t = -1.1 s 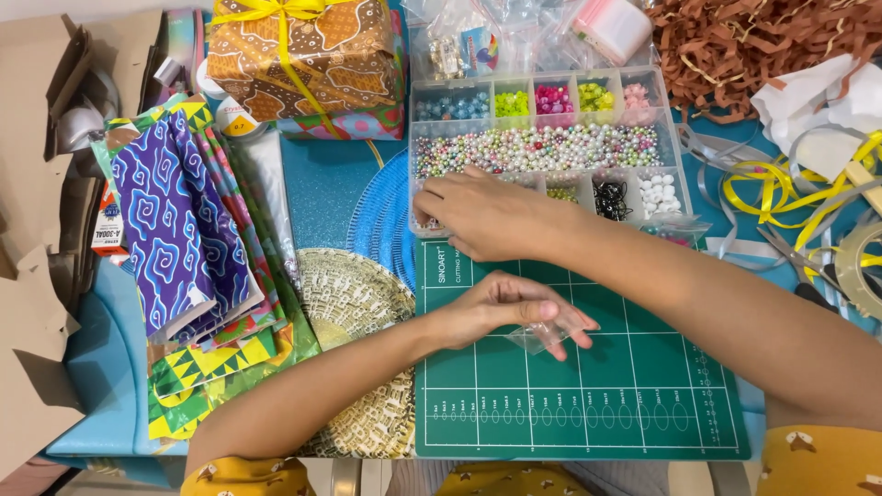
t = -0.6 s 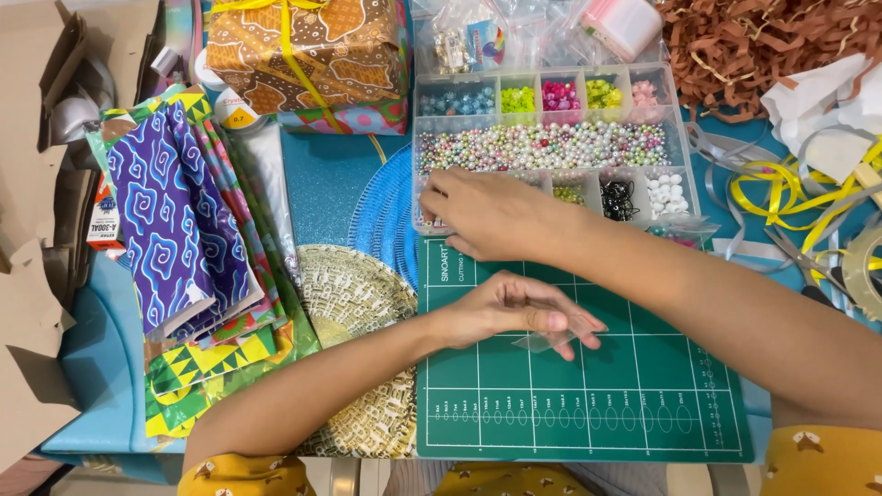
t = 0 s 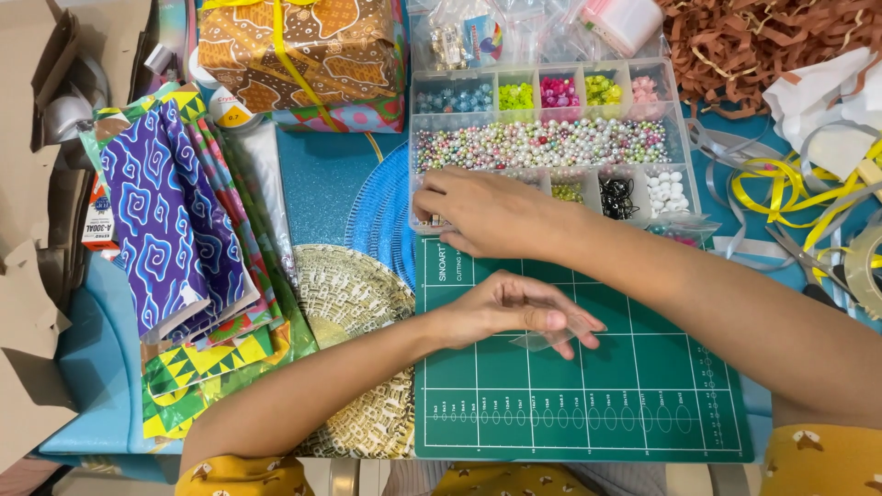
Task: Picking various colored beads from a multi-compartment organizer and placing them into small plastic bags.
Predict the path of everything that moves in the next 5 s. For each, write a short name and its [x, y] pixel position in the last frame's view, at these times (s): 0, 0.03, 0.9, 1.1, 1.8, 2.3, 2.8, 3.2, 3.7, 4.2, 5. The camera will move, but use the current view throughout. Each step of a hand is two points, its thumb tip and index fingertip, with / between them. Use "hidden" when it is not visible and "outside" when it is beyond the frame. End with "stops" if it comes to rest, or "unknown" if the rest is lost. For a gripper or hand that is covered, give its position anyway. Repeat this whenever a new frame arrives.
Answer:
small clear plastic bag: [544, 339] [544, 339] [544, 337] [544, 337] hidden hidden [564, 369] [564, 367] [563, 364] [563, 361] [566, 357]
left hand: [565, 323]/[595, 325] [565, 322]/[596, 324] [567, 318]/[596, 322] [567, 318]/[596, 322] [564, 404]/[594, 392] [568, 395]/[596, 381] [577, 390]/[600, 377] [578, 388]/[599, 377] [579, 384]/[601, 376] [580, 379]/[601, 373] [581, 377]/[602, 371]
right hand: [446, 237]/[431, 219] [446, 237]/[431, 220] [446, 243]/[432, 221] [437, 248]/[435, 223] [322, 214]/[289, 214] [401, 172]/[391, 181] [466, 248]/[454, 221] [471, 242]/[475, 231] [456, 245]/[428, 215] [449, 239]/[431, 212] [429, 242]/[434, 215]

